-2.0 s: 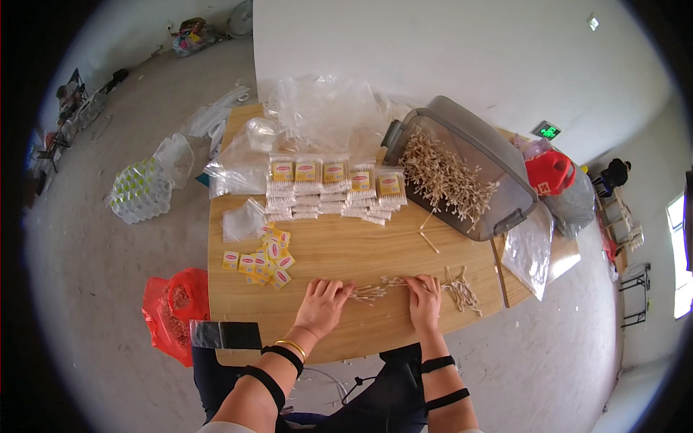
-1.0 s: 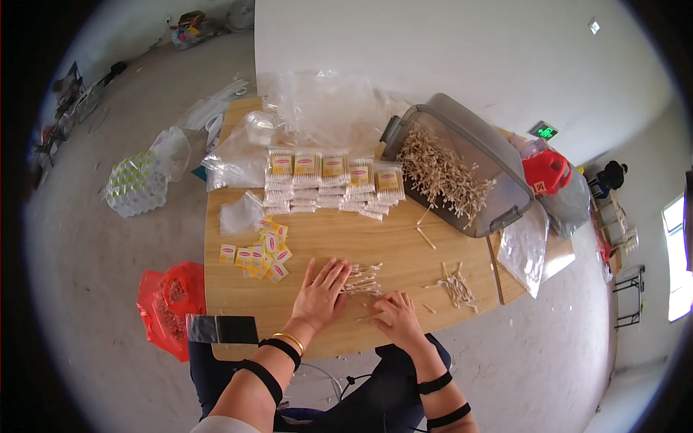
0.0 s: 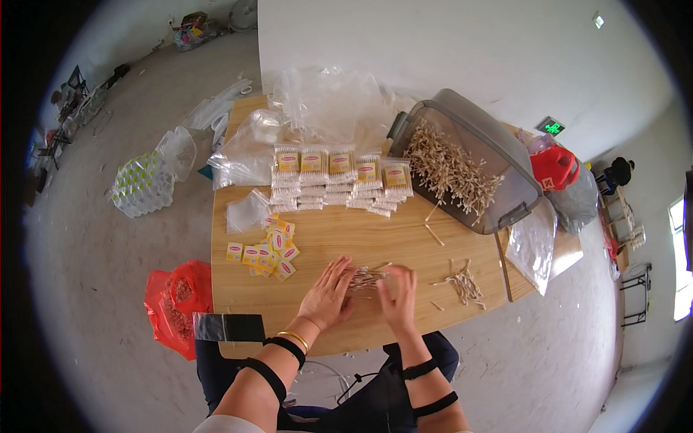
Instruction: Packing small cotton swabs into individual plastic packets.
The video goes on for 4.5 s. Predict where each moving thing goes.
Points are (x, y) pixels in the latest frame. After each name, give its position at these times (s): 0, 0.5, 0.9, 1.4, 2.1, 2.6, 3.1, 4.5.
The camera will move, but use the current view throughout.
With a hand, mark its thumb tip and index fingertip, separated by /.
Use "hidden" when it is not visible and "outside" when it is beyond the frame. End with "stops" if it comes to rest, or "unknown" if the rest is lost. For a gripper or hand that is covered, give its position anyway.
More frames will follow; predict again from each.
bunch of cotton swabs: (366, 279) (360, 281) (354, 284) (351, 284) (349, 290) (342, 288) (342, 286) (344, 273)
left hand: (350, 301)/(354, 267) (351, 299)/(355, 264) (350, 296)/(352, 266) (346, 306)/(339, 268) (344, 314)/(341, 268) (342, 311)/(334, 260) (337, 309)/(342, 252) (349, 294)/(344, 250)
right hand: (381, 283)/(384, 270) (382, 270)/(381, 255) (367, 291)/(364, 281) (375, 287)/(378, 280) (383, 286)/(381, 276) (387, 283)/(388, 272) (382, 284)/(383, 277) (379, 282)/(381, 276)

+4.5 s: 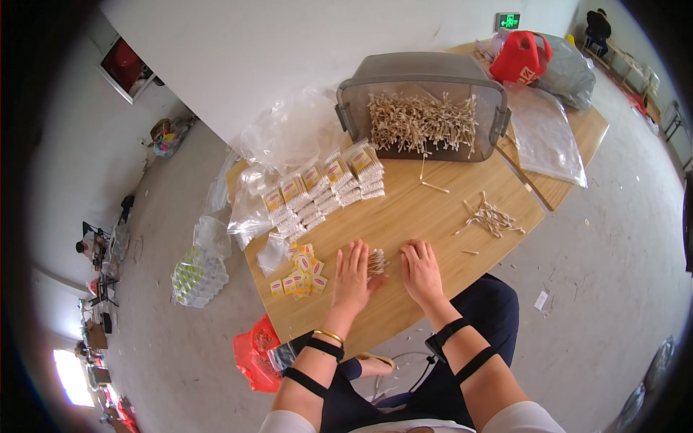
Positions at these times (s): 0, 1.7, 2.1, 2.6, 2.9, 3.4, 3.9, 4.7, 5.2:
left hand: (386, 279)/(363, 244) (403, 325)/(383, 291) (399, 295)/(370, 265) (387, 298)/(355, 266) (375, 304)/(348, 272) (401, 293)/(375, 263) (395, 271)/(362, 246) (405, 298)/(378, 265) (399, 295)/(374, 264)

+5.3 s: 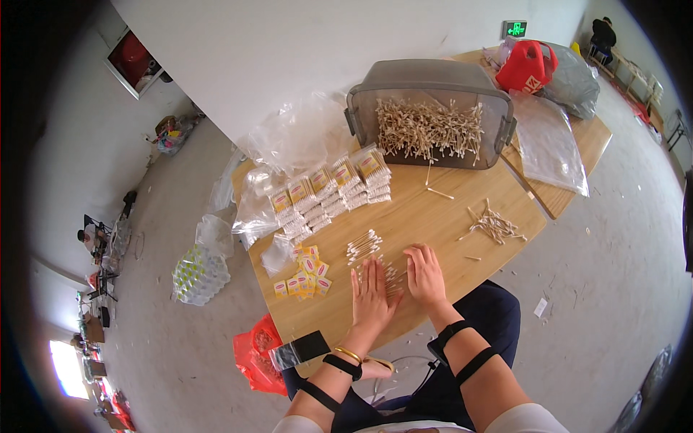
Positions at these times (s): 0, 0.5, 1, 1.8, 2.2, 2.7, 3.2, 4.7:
bunch of cotton swabs: (372, 263) (380, 270) (381, 270) (378, 277) (376, 279) (381, 274) (376, 269) (370, 264)
left hand: (403, 293)/(376, 263) (390, 266)/(360, 240) (396, 266)/(367, 237) (372, 272)/(343, 248) (389, 300)/(354, 272) (406, 285)/(375, 257) (397, 292)/(372, 255) (407, 276)/(375, 252)
right hand: (411, 261)/(408, 252) (411, 262)/(409, 252) (410, 262)/(408, 254) (411, 261)/(407, 252) (401, 271)/(397, 254) (415, 266)/(408, 250) (424, 272)/(418, 258) (421, 268)/(423, 246)

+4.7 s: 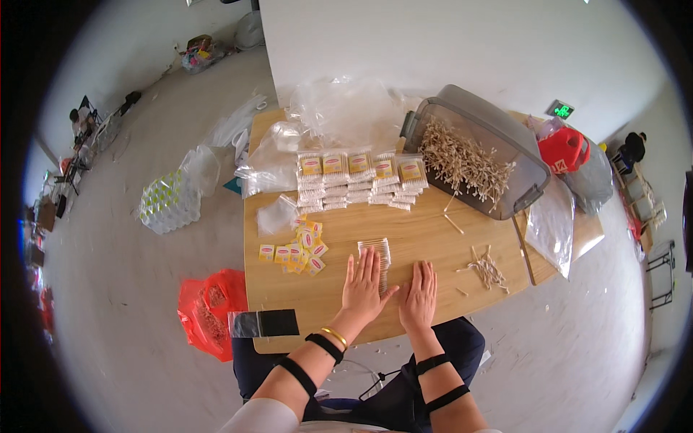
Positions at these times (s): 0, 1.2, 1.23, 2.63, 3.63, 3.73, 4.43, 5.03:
left hand: (399, 286)/(377, 251) (357, 323)/(338, 282) (354, 325)/(335, 285) (386, 324)/(372, 288) (384, 327)/(376, 294) (386, 328)/(377, 293) (388, 331)/(379, 292) (375, 323)/(351, 287)
right hand: (412, 283)/(422, 263) (405, 289)/(406, 270) (403, 290)/(401, 273) (398, 312)/(398, 289) (402, 303)/(396, 285) (404, 305)/(401, 286) (404, 311)/(404, 291) (373, 320)/(390, 286)

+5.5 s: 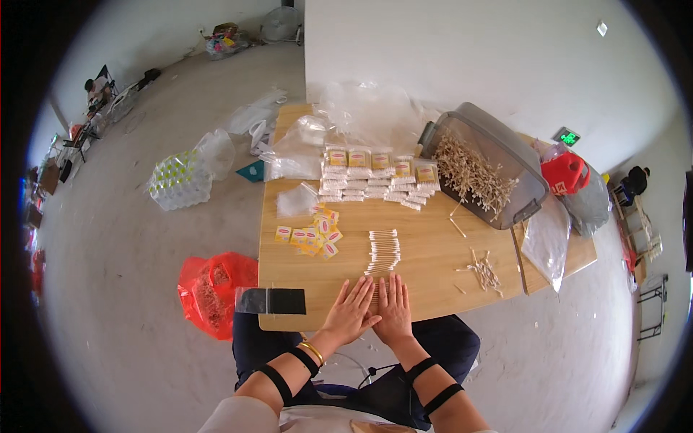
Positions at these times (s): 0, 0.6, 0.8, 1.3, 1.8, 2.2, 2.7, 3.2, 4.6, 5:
small batch of cotton swabs: (376, 297) (333, 298) (315, 298) (314, 296) (302, 299) (293, 302) (278, 299) (269, 301) (260, 302) (260, 302)
small batch of cotton swabs: hidden hidden hidden hidden hidden hidden hidden hidden (382, 267) (371, 287)
yellow label card: (283, 234) (283, 234) (284, 237) (298, 291) (296, 296) (295, 299) (279, 300) (265, 300) (256, 301) (256, 301)
left hand: (381, 319)/(372, 283) (281, 236)/(256, 233) (284, 236)/(267, 237) (298, 288)/(299, 286) (304, 284)/(299, 280) (276, 301)/(265, 301) (271, 298)/(265, 299) (250, 283)/(249, 297) (386, 292)/(375, 260) (369, 314)/(360, 279)
right hand: (364, 309)/(383, 279) (328, 315)/(347, 282) (311, 316)/(327, 282) (311, 314)/(327, 280) unknown

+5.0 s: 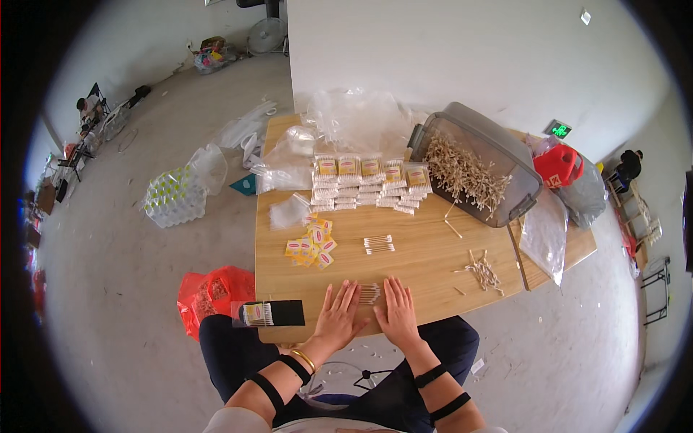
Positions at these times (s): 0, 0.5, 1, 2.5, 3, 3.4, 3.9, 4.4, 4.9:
bunch of cotton swabs: (379, 245) (379, 245) (379, 245) (379, 245) (379, 245) (379, 245) (385, 258) (386, 267) (391, 268)
small batch of cotton swabs: (368, 293) (355, 294) (360, 295) (270, 313) (259, 314) stops
single cotton swab: (449, 211) (449, 211) (449, 211) (449, 211) (449, 211) (449, 211) (446, 219) (391, 270) hidden
left hand: (369, 320)/(357, 286) (366, 312)/(342, 279) (368, 312)/(355, 282) (243, 292)/(252, 306) (235, 289)/(235, 292) (364, 282)/(357, 255) (382, 284)/(375, 253) (380, 297)/(377, 263) (382, 298)/(383, 267)
right hand: (379, 306)/(388, 280) (352, 312)/(368, 279) (352, 310)/(366, 279) (282, 331)/(295, 294) (304, 309)/(316, 281) (435, 249)/(449, 234) (448, 218)/(448, 215) (400, 240)/(402, 235) (447, 189)/(460, 185)

